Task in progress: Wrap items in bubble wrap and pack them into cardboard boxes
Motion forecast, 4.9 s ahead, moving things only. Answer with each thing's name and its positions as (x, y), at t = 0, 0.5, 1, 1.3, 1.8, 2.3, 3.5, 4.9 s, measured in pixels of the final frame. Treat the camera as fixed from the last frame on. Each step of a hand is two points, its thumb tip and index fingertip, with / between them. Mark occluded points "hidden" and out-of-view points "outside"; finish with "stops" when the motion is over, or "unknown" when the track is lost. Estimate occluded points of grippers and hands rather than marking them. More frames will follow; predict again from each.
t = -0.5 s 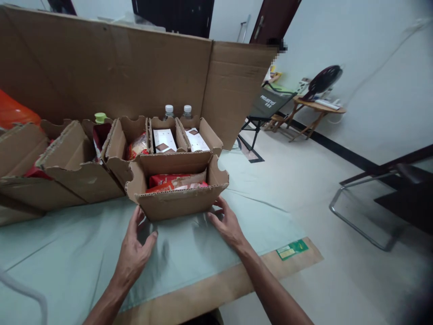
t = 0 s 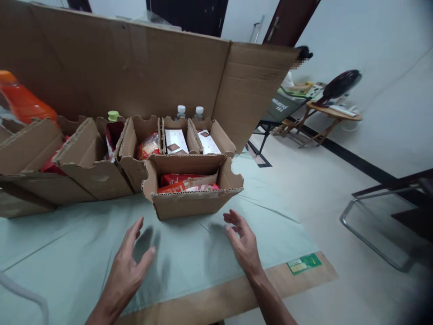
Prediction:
bubble wrap sheet: hidden outside outside outside outside (125, 264) (129, 264) (140, 288)
left hand: (149, 246)/(140, 221) (65, 322)/(71, 297) outside/(10, 316) outside (25, 305)/(38, 275) (101, 302)/(93, 270) (119, 277)/(123, 266) (139, 304)/(146, 281)
right hand: (225, 224)/(225, 211) (74, 295)/(58, 307) outside outside outside (142, 278)/(131, 260) (139, 291)/(133, 271) (145, 282)/(150, 277)

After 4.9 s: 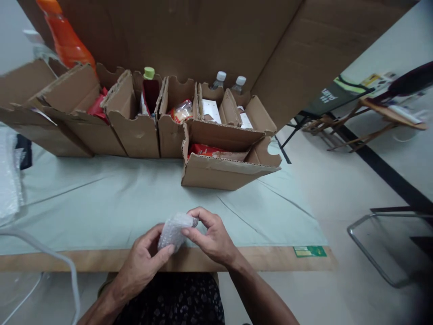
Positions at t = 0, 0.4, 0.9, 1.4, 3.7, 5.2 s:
cardboard box with red snack packets: (227, 159) (227, 159) (226, 170) (228, 164) (280, 190) (276, 132)
cardboard box with white carton: (252, 116) (252, 116) (252, 116) (252, 116) (252, 116) (246, 151)
bubble wrap sheet: (176, 231) (224, 211) (237, 142) (201, 164) (303, 213) hidden
left hand: (172, 242)/(176, 229) (187, 217)/(186, 182) (193, 187)/(198, 184) (195, 181)/(199, 177) (242, 269)/(258, 253) (188, 241)/(196, 232)
right hand: (182, 227)/(184, 225) (237, 207)/(232, 204) (249, 147)/(248, 143) (206, 166)/(207, 167) (311, 222)/(310, 201) (268, 170)/(261, 169)

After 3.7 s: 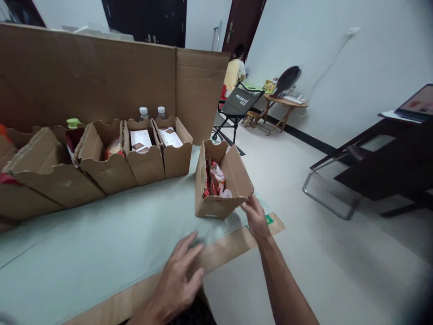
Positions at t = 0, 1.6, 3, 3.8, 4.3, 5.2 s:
cardboard box with red snack packets: (222, 181) (201, 137) stops
cardboard box with white carton: (175, 148) (183, 157) (136, 182) (144, 174) stops
bubble wrap sheet: hidden hidden hidden outside outside (51, 272)
left hand: (196, 265)/(206, 243) (144, 264)/(150, 251) (106, 226)/(86, 210) outside unknown
right hand: (235, 198)/(235, 182) (192, 170)/(189, 171) (161, 204)/(164, 189) outside outside (78, 268)/(71, 264)

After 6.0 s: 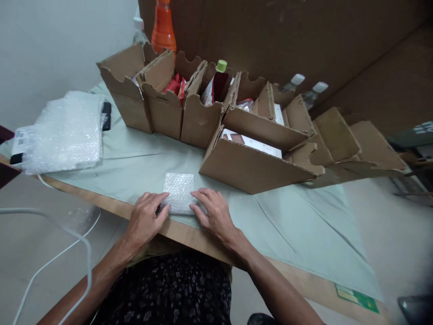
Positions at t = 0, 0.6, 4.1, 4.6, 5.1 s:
cardboard box with white carton: (256, 155) (256, 155) (237, 191) (228, 200) (325, 211)
bubble wrap sheet: (179, 194) (181, 191) (306, 217) (273, 231) (350, 244)
left hand: (167, 202)/(169, 193) (170, 194)/(173, 185) (211, 206)/(198, 177) (202, 210)/(189, 190) (292, 214)/(279, 184)
right hand: (191, 203)/(188, 196) (188, 202)/(185, 190) (274, 239)/(298, 215) (279, 270)/(294, 226) (319, 255)/(332, 243)

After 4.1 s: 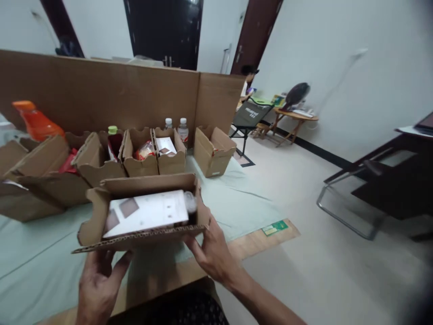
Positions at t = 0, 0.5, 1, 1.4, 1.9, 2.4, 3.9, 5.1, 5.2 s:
cardboard box with white carton: (145, 215) (153, 224) (216, 187) (220, 182) (209, 173) (195, 155) stops
cardboard box with white carton: (169, 151) (169, 151) (169, 151) (169, 151) (169, 151) (169, 151) (137, 193) (122, 188) (120, 186)
bubble wrap sheet: (190, 202) (193, 223) (234, 198) (232, 196) (215, 182) hidden hidden hidden hidden
left hand: (123, 243)/(108, 226) (131, 251)/(118, 241) (201, 202)/(188, 187) (210, 207)/(199, 190) (203, 206)/(195, 188) (198, 204)/(189, 193) (120, 224)/(102, 213) (115, 221)/(90, 212) unknown
right hand: (181, 230)/(183, 204) (203, 249)/(204, 209) (229, 216)/(233, 202) (227, 210)/(232, 205) (215, 196)/(219, 187) (198, 183)/(197, 173) (173, 205)/(172, 193) (125, 200)/(130, 181) (125, 195)/(128, 178)

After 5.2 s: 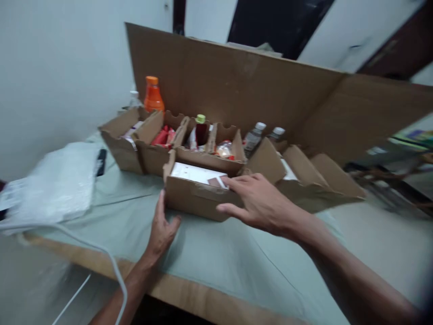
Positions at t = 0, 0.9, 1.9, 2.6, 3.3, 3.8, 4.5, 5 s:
bubble wrap sheet: hidden (54, 184) (128, 254) (147, 241) (147, 237) (144, 241) (144, 240) (154, 273)
right hand: (217, 204)/(218, 184) (77, 198)/(73, 200) (162, 290)/(151, 304) (150, 255)/(143, 242) (157, 265)/(151, 263) (156, 263)/(149, 255) (156, 258)/(150, 243) (165, 290)/(172, 243)

